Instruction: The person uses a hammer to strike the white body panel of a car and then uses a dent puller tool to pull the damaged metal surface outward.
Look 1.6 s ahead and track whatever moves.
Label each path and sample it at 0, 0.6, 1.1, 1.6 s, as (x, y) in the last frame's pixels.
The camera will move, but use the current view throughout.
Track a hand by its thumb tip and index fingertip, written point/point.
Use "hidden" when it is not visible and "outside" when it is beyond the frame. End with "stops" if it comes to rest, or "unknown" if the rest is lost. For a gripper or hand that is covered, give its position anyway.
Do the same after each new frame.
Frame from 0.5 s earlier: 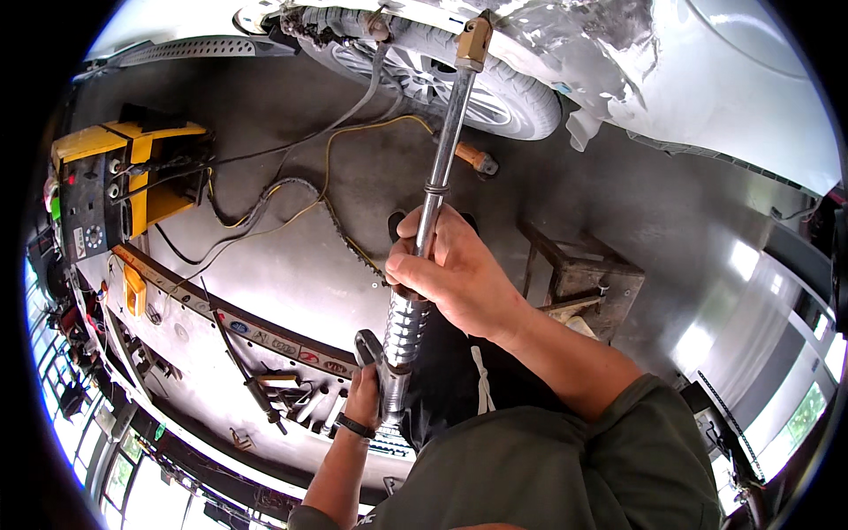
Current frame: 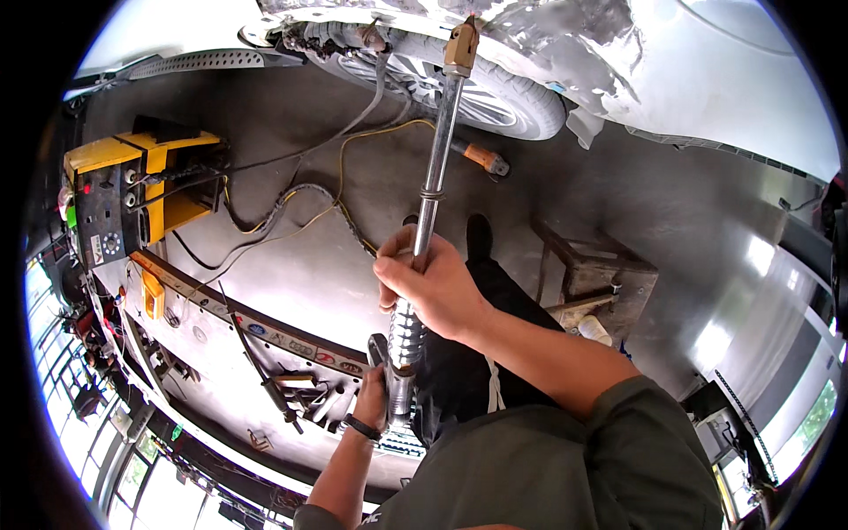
left hand: (380, 365)/(402, 365) (351, 365)/(362, 359) (370, 343)/(389, 349) (373, 353)/(396, 359)
right hand: (377, 273)/(383, 265) (372, 268)/(375, 254) (382, 275)/(393, 244) (376, 271)/(383, 255)

